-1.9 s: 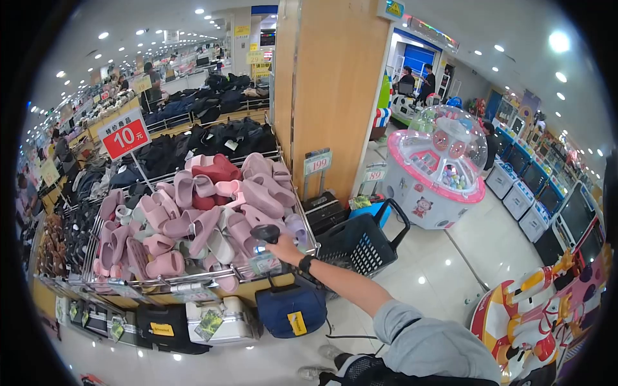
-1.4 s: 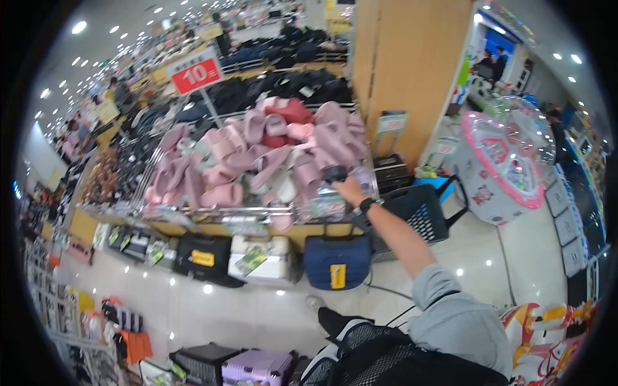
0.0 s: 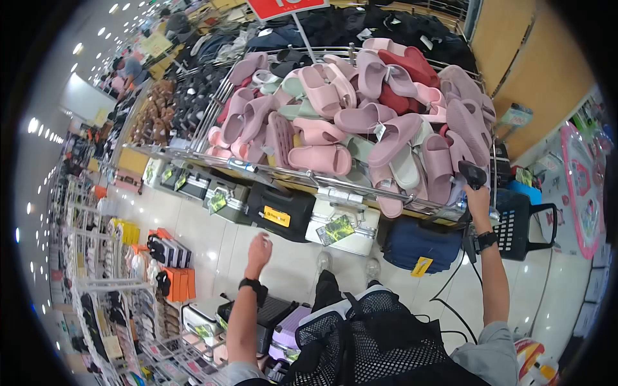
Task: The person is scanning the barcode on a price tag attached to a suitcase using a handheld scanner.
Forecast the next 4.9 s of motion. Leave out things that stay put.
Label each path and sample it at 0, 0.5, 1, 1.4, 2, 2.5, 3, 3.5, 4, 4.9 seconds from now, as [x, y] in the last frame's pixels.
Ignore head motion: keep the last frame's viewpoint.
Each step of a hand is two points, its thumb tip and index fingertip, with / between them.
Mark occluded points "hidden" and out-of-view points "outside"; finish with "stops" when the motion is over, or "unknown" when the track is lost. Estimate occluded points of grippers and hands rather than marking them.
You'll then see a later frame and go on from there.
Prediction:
left hand: [269, 239]/[267, 234] [248, 165]/[246, 152] [258, 160]/[254, 160] [252, 153]/[250, 155] [249, 150]/[246, 146] [248, 152]/[247, 144] [251, 150]/[248, 152] [250, 150]/[248, 152] [309, 177]/[310, 174] [375, 191]/[362, 186]

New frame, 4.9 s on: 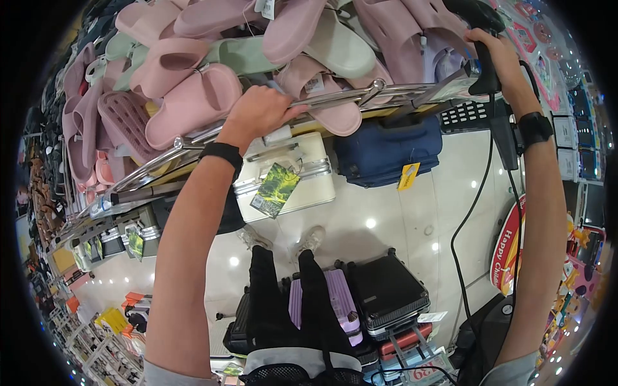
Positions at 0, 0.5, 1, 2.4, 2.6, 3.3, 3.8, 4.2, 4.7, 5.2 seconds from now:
black handheld barcode scanner: [482, 34] [487, 69] [488, 82] [485, 68] [484, 61] [482, 54] [479, 48] [482, 56] stops
right hand: [472, 32]/[469, 39] [472, 28]/[465, 34] [468, 27]/[462, 34] [472, 21]/[466, 30] [467, 19]/[463, 30] stops

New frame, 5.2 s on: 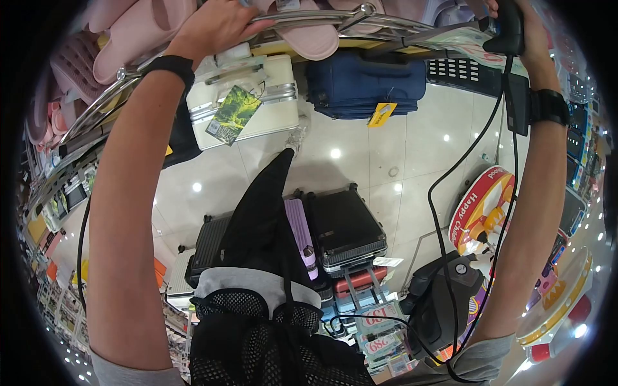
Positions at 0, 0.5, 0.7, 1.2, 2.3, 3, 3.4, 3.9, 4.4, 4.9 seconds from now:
black handheld barcode scanner: [508, 24] [508, 22] [508, 20] [507, 13] outside outside stops

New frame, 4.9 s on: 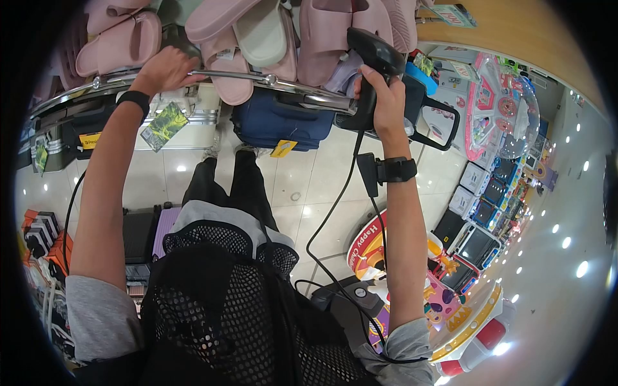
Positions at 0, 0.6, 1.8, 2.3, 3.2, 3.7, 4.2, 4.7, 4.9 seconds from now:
left hand: [201, 73]/[184, 65] [200, 73]/[184, 64] [231, 63]/[222, 62] [234, 58]/[221, 64] [230, 60]/[216, 64] [228, 60]/[217, 62] [229, 58]/[218, 62] [225, 61]/[214, 65] [227, 60]/[213, 68]
right hand: [367, 65]/[361, 72] [367, 66]/[360, 71] [365, 67]/[362, 67] [364, 67]/[358, 77] [363, 67]/[354, 83] [360, 71]/[359, 78] [362, 70]/[360, 75] [350, 73]/[351, 74] [354, 71]/[352, 77]

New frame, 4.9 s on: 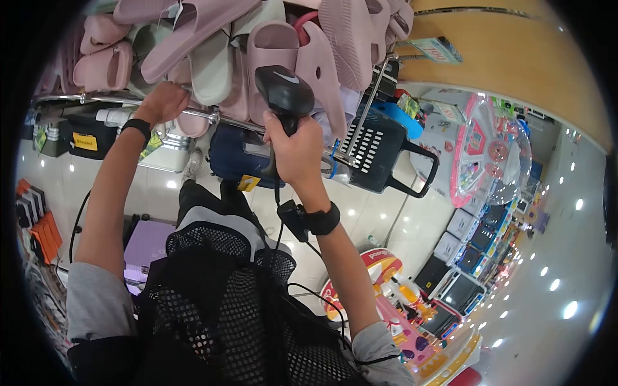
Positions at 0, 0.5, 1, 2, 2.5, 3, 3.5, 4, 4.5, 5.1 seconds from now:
black handheld barcode scanner: [285, 102] [275, 109] [277, 105] [273, 113] [271, 116] [272, 110] [273, 107] [272, 104] [276, 104] [280, 103]
right hand: [271, 113]/[275, 120] [258, 122]/[269, 119] [260, 116]/[265, 119] [256, 124]/[265, 125] [253, 126]/[261, 131] [255, 124]/[263, 126] [253, 123]/[266, 123] [255, 119]/[266, 118] [256, 119]/[269, 118] [261, 114]/[266, 123]

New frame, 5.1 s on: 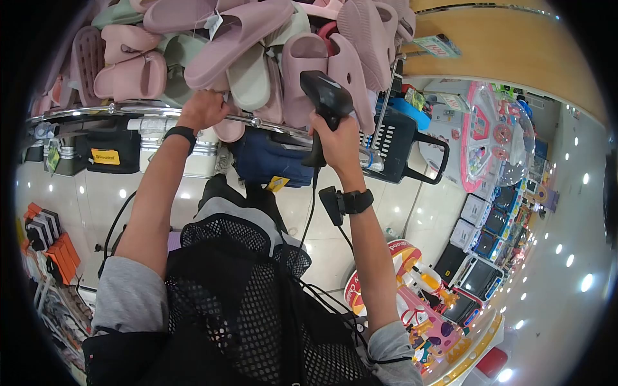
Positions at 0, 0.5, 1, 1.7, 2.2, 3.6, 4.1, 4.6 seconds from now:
right hand: [313, 115]/[314, 122] [313, 113]/[315, 121] [313, 113]/[314, 119] [313, 114]/[313, 120] [317, 99]/[315, 112] [323, 128]/[324, 122] [319, 126]/[318, 112] [316, 119]/[323, 107]

